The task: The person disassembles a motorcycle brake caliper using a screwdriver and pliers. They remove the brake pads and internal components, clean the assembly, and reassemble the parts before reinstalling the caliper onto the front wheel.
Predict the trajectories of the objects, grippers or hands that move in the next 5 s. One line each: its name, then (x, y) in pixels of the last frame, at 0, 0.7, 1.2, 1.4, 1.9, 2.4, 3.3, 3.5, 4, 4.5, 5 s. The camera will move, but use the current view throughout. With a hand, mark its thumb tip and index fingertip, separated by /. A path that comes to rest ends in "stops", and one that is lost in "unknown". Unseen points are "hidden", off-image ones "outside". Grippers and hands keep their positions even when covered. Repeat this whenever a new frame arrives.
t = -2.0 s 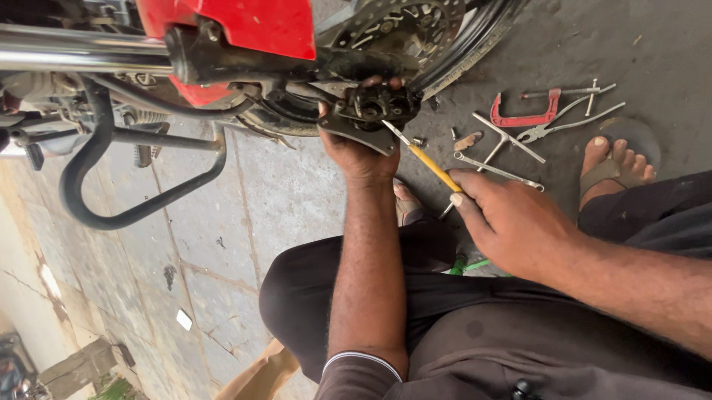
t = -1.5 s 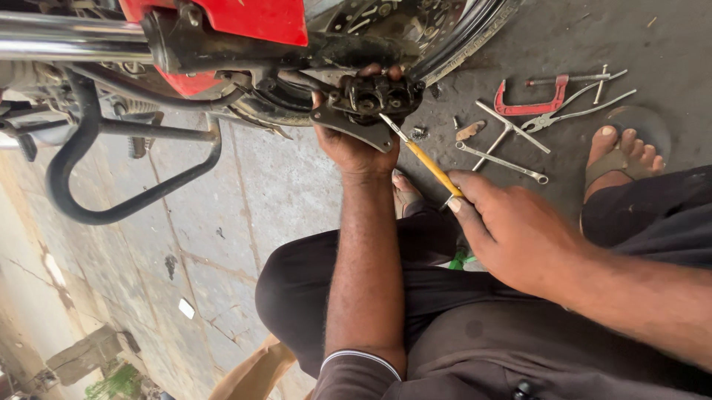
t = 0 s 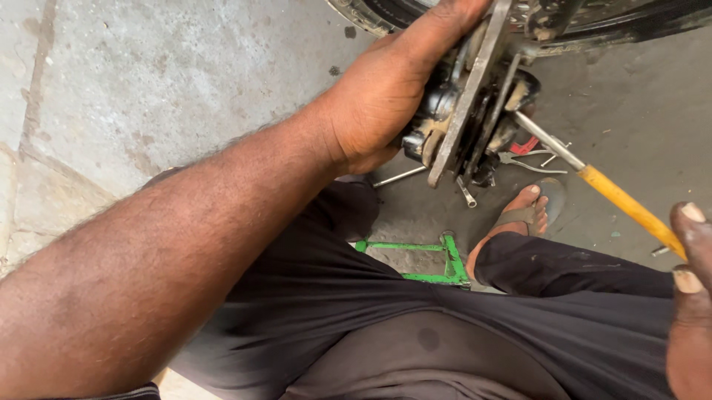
black brake caliper with metal bracket: (473, 102) (457, 104) (429, 101) (416, 101) (403, 110) (402, 106) (417, 109) (410, 109) (400, 109) stops
long yellow screwdriver: (681, 249) (636, 231) (579, 187) (551, 181) (540, 164) (522, 196) (521, 201) (514, 187) (498, 201) (524, 200) (508, 198)
left hand: outside/(512, 34) outside/(495, 49) (412, 8)/(453, 56) (403, 10)/(449, 75) (410, 16)/(426, 82) (394, 14)/(418, 73) (408, 6)/(434, 69) (417, 18)/(427, 87) (389, 6)/(417, 80) outside/(420, 76) (385, 4)/(416, 74)
right hand: (685, 275)/(681, 237) (638, 252)/(634, 220) (583, 207)/(575, 166) (552, 199)/(554, 157) (540, 184)/(542, 130) (517, 209)/(522, 168) (528, 224)/(532, 172) (521, 212)/(525, 160) (494, 209)/(489, 184) (518, 206)/(529, 179) (507, 220)/(511, 172)

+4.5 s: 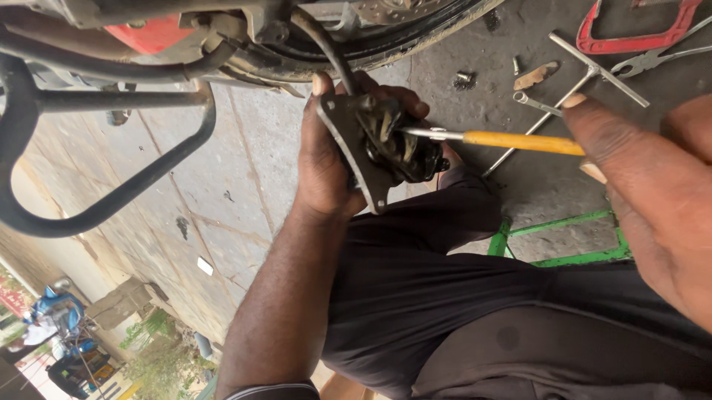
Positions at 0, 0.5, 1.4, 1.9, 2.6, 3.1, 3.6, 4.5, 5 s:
black brake caliper with metal bracket: (380, 144) (378, 144) (362, 152) (381, 138) (381, 141) (395, 139) (388, 138) (392, 138) (405, 137)
long yellow screwdriver: (595, 149) (576, 152) (597, 148) (606, 46) outside outside outside outside outside
left hand: (310, 81)/(384, 103) (310, 89)/(381, 103) (291, 81)/(370, 116) (306, 103)/(401, 74) (303, 82)/(425, 61) (307, 66)/(429, 39) (290, 50)/(437, 31) (298, 63)/(457, 34) (327, 64)/(457, 19)
right hand: (591, 159)/(587, 120) (597, 177)/(558, 123) (607, 167)/(565, 109) unknown

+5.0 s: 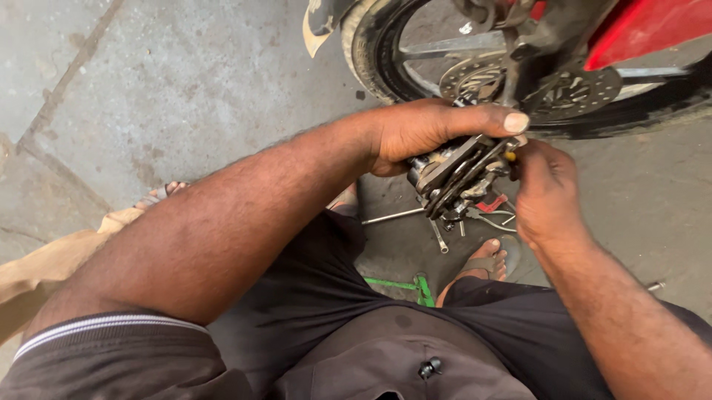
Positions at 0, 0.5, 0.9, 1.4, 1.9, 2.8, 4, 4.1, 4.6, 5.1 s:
black brake caliper with metal bracket: (462, 176) (445, 172) (458, 177) (466, 176) (471, 179) (463, 173) (456, 162) (452, 161) (448, 157) (448, 156)
long yellow screwdriver: (513, 157) (517, 147) (514, 144) hidden hidden hidden (492, 183) (493, 184) (482, 179) (486, 179)
left hand: (516, 121)/(512, 144) (485, 110)/(491, 95) (496, 112)/(499, 109) (517, 121)/(484, 98) (521, 123)/(502, 115) (502, 145)/(483, 106) (447, 177)/(448, 63) (442, 184)/(444, 73) (441, 176)/(453, 90) (440, 177)/(457, 89)
right hand: (527, 141)/(508, 159) (525, 129)/(528, 152) (521, 124)/(511, 150) (532, 132)/(511, 146) (543, 135)/(516, 140) (532, 149)/(530, 154) (445, 191)/(483, 160) (447, 190)/(483, 160) (443, 191)/(474, 161) (439, 187)/(482, 164)

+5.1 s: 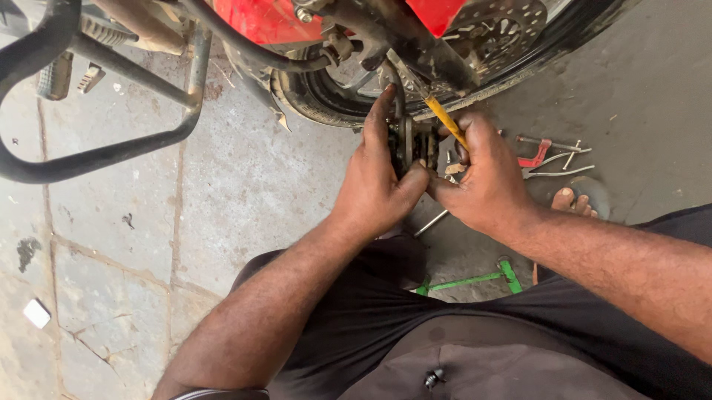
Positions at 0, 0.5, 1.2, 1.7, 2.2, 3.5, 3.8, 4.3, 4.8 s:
black brake caliper with metal bracket: (412, 144) (413, 148) (400, 140) (406, 134) (403, 140) (388, 150) (382, 151) (378, 149) (386, 141)
long yellow screwdriver: (465, 143) (464, 150) (538, 152) (492, 252) (474, 252) (455, 255) (456, 250) (456, 248) (443, 255)
left hand: (413, 168)/(379, 89) (415, 167)/(380, 96) (407, 165)/(371, 94) (412, 155)/(385, 93) (407, 156)/(387, 107) (392, 159)/(382, 119) (388, 161)/(377, 121) (383, 159)/(373, 123) (396, 150)/(376, 115)
right hand: (427, 174)/(451, 133) (427, 179)/(448, 138) (531, 157)/(524, 141) (488, 248)/(474, 237) (464, 252)/(452, 225) (427, 242)/(420, 219) (432, 245)/(426, 218) (429, 248)/(423, 214) (422, 245)/(420, 220)

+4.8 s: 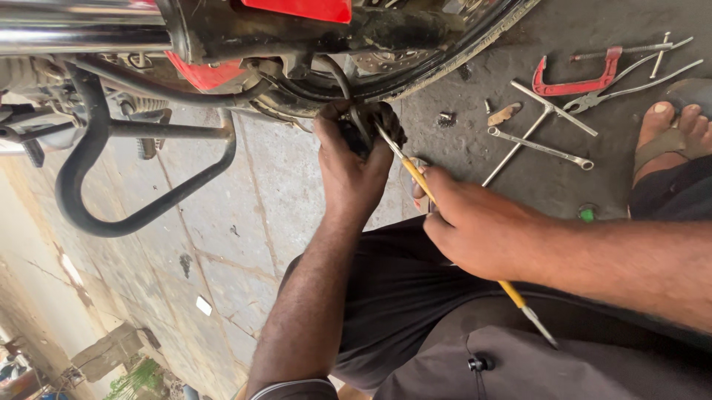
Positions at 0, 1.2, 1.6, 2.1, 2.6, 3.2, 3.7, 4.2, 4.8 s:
black brake caliper with metal bracket: (367, 126) (403, 104) (410, 93) (405, 86) (415, 108) (417, 113) (416, 108) (404, 128) (411, 133)
long yellow screwdriver: (456, 226) (487, 226) (501, 219) (536, 206) (515, 216) (519, 207) (489, 211) (492, 199) (485, 213)
left hand: (382, 130)/(349, 104) (400, 108)/(361, 86) (403, 86)/(363, 72) (412, 90)/(373, 64) (410, 122)/(375, 83) (425, 125)/(388, 87) (429, 122)/(379, 85) (407, 140)/(369, 109) (400, 142)/(371, 105)
right hand: (430, 220)/(428, 194) (455, 204)/(466, 200) (459, 196)/(472, 168) (500, 189)/(493, 178) (488, 201)/(498, 199) (493, 199)/(486, 191) (467, 199)/(468, 182) (475, 202)/(481, 178) (465, 219)/(476, 196)

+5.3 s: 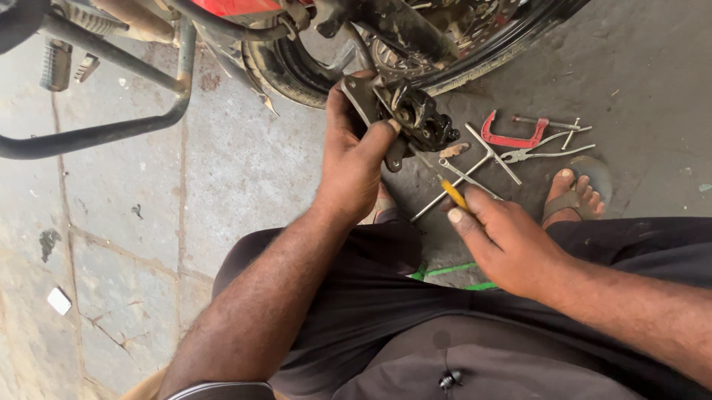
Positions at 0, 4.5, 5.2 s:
black brake caliper with metal bracket: (403, 117) (397, 90) (398, 104)
left hand: (390, 125)/(369, 74) (377, 98)/(369, 59) (387, 126)/(349, 50)

